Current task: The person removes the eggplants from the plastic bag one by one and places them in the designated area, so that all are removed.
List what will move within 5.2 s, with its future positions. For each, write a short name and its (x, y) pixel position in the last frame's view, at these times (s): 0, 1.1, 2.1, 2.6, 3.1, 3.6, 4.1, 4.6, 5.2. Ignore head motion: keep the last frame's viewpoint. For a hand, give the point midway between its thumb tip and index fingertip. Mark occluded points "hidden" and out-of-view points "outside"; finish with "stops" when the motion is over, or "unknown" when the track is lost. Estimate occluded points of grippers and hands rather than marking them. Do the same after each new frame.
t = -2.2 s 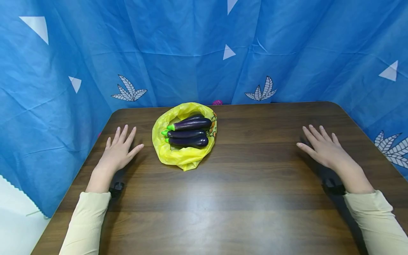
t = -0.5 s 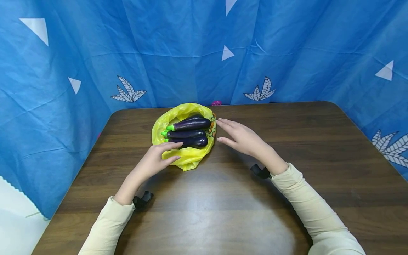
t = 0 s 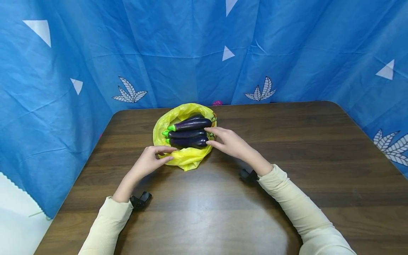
purple eggplant with green stem: (189, 142) (188, 143) (190, 141) (194, 139) (203, 138) (215, 133) (229, 126) (239, 123) (243, 122)
right hand: (205, 136) (200, 142) (203, 140) (210, 138) (219, 136) (232, 132) (247, 126) (256, 124) (260, 123)

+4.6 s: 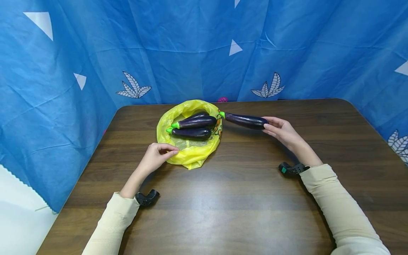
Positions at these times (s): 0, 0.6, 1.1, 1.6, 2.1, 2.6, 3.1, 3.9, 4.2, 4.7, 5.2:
right hand: (264, 122) (268, 121) (266, 122) (264, 122) (263, 122) (263, 121) (263, 121) (266, 120) (266, 120) (269, 116) (244, 108)

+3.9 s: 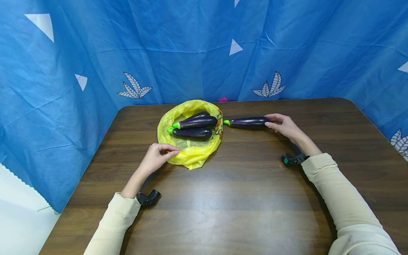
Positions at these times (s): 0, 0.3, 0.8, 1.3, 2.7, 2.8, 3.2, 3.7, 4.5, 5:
right hand: (267, 120) (267, 119) (270, 116) (245, 108) (208, 122) (208, 122) (208, 121) (207, 120) (210, 119) (215, 118)

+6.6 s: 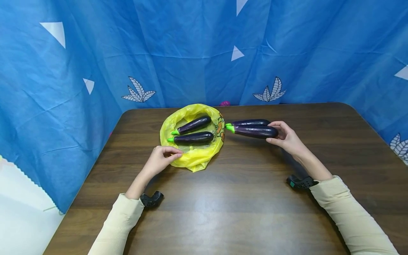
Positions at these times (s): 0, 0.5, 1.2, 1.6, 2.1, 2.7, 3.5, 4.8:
right hand: (269, 132) (270, 134) (267, 135) (268, 136) (266, 136) (267, 133) (246, 127) (204, 137)

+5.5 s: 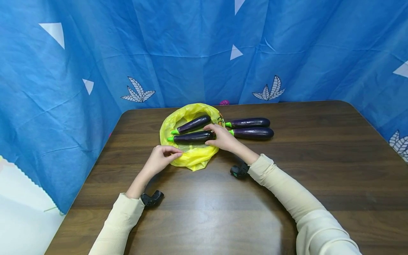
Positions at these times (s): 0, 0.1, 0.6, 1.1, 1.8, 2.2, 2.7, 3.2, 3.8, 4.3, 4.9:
purple eggplant with green stem: (193, 137) (193, 137) (193, 137) (195, 135) (204, 131) (208, 131) (220, 130) (231, 133) (237, 131) (249, 134) (258, 139)
right hand: (204, 136) (204, 136) (204, 136) (205, 133) (218, 130) (222, 130) (234, 131) (247, 134) (253, 134) (266, 136) (278, 143)

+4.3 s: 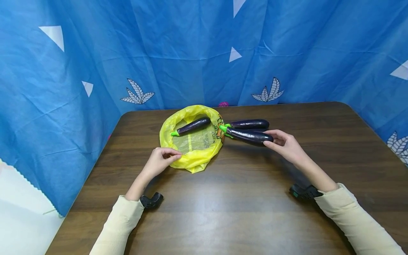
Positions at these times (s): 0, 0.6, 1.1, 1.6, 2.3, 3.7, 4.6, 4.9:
purple eggplant with green stem: (248, 135) (257, 141) (256, 145) (252, 147) (252, 144) (248, 141) stops
right hand: (265, 137) (277, 144) (274, 147) (270, 145) (272, 144) (285, 131) (210, 113) (201, 113)

